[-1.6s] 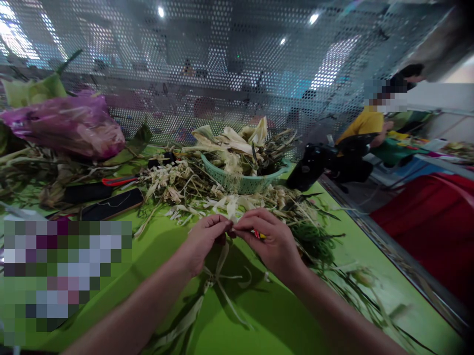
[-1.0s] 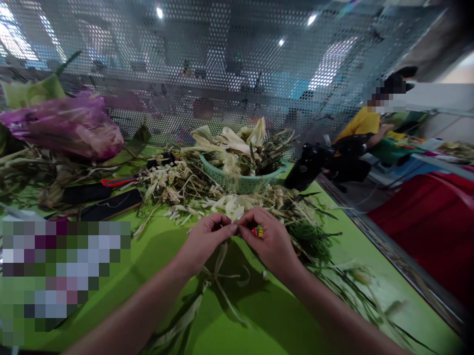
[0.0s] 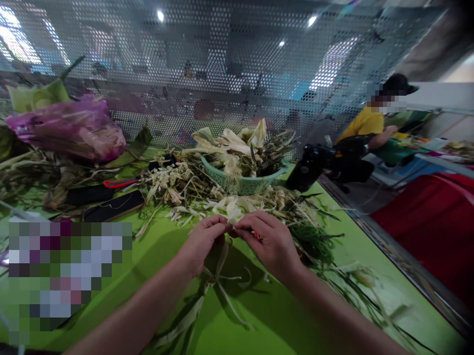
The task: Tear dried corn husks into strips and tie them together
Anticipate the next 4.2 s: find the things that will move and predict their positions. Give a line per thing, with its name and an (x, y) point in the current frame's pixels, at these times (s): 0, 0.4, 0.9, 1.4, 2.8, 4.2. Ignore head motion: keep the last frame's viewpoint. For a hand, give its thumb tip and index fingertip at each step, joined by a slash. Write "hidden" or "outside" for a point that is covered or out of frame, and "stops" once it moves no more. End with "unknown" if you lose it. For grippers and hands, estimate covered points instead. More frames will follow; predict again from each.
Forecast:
left hand: (232, 227)/(228, 231) (234, 224)/(229, 230) (237, 228)/(233, 233) (231, 230)/(227, 231) (237, 227)/(237, 233) (225, 212)/(225, 225)
right hand: (239, 229)/(235, 228) (237, 232)/(235, 233) (241, 228)/(241, 228) (239, 230)/(235, 230) (242, 226)/(242, 227) (255, 210)/(253, 207)

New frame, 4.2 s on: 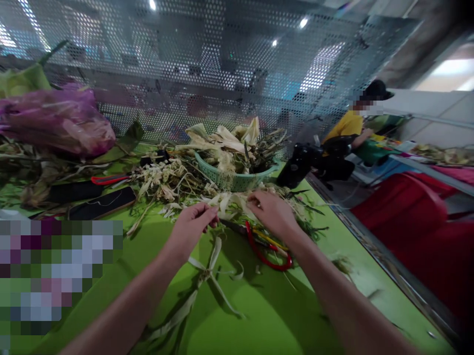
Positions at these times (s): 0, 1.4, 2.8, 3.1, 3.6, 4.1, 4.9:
wide pale corn husk: (223, 204) (228, 199) (221, 207) (220, 204) (191, 175) (212, 205) (229, 201)
curled corn husk strip: hidden (242, 204) (252, 185) (265, 184) (257, 186) (255, 185) (247, 195)
left hand: (219, 208)/(219, 220) (230, 215)/(230, 209) (213, 217)/(218, 213) (210, 215)/(217, 208) (185, 186)/(184, 184) (202, 204)/(207, 194) (237, 217)/(239, 222)
right hand: (248, 206)/(246, 203) (234, 212)/(237, 217) (266, 195)/(265, 189) (276, 190)/(275, 185) (269, 193)/(268, 188) (268, 196)/(266, 179) (252, 207)/(251, 188)

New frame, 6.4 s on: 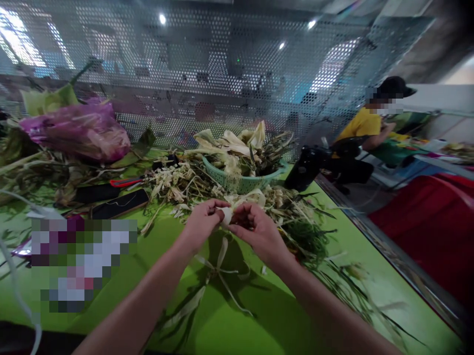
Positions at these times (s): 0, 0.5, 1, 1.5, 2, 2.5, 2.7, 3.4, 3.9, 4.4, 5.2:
wide pale corn husk: (227, 214) (220, 215) (232, 214) (244, 207) (222, 216) (228, 209) (228, 209) (232, 209) stops
left hand: (226, 212)/(230, 208) (222, 212)/(224, 209) (228, 211)/(227, 213) (232, 229)/(232, 233) (225, 215)/(225, 211) (228, 212)/(227, 211) (232, 213)/(228, 213) (234, 214)/(231, 223) stops
right hand: (230, 224)/(235, 214) (239, 221)/(241, 224) (233, 225)/(236, 228) (264, 200)/(258, 198) (242, 222)/(238, 214) (231, 230)/(222, 221) (228, 230)/(224, 225) (237, 221)/(234, 221) (234, 222)/(234, 222) (232, 221)/(239, 219) (234, 221)/(234, 223)

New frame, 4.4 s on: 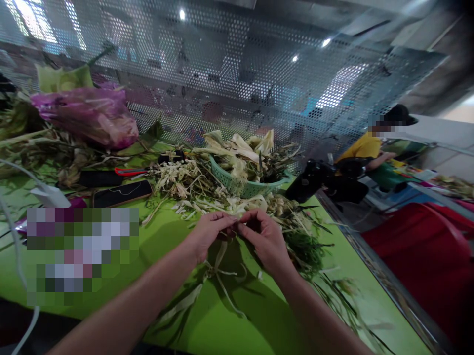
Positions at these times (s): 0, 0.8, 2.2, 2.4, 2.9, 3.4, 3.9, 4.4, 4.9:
wide pale corn husk: (238, 210) (239, 209) (278, 133) (277, 137) (255, 247) (234, 296) (239, 300) (242, 310) (242, 327)
left hand: (240, 218)/(234, 226) (238, 220)/(233, 223) (274, 145)/(265, 153) (272, 154)/(262, 159) (253, 265)/(248, 266) (228, 316)/(224, 320) (230, 320)/(229, 329) (233, 328)/(233, 342) (237, 354)/outside
right hand: (237, 223)/(243, 222) (239, 223)/(238, 225) (285, 151)/(287, 146) (278, 159)/(277, 157) (258, 276)/(257, 277) (233, 326)/(235, 327) (239, 322)/(241, 327) (245, 338)/(245, 334) outside

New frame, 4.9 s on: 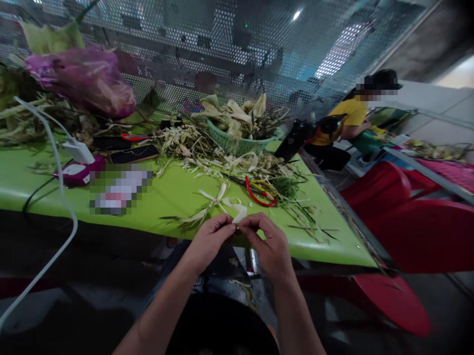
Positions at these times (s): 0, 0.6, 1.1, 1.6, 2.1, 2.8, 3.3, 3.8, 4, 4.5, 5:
wide pale corn husk: (240, 214) (240, 218) (239, 217) (244, 217) (242, 217) (242, 216) (229, 196) (224, 191) stops
thin corn husk strip: hidden hidden hidden hidden hidden (260, 201) (251, 157) stops
left hand: (237, 225)/(237, 233) (238, 230)/(237, 239) (236, 228)/(232, 238) (239, 227)/(240, 232) (237, 224)/(236, 231) (233, 227)/(235, 231) (227, 213)/(223, 219) (223, 210)/(219, 215) (223, 208)/(219, 214) (229, 202)/(224, 210) (226, 206)/(222, 213)
right hand: (244, 226)/(242, 228) (244, 229)/(244, 227) (243, 230)/(240, 231) (244, 228)/(242, 230) (245, 229)/(247, 207) (273, 194)/(273, 185) (267, 178)/(275, 162) (229, 211)/(224, 209) (230, 211)/(225, 211) (234, 207)/(233, 209) (231, 206)/(232, 205)

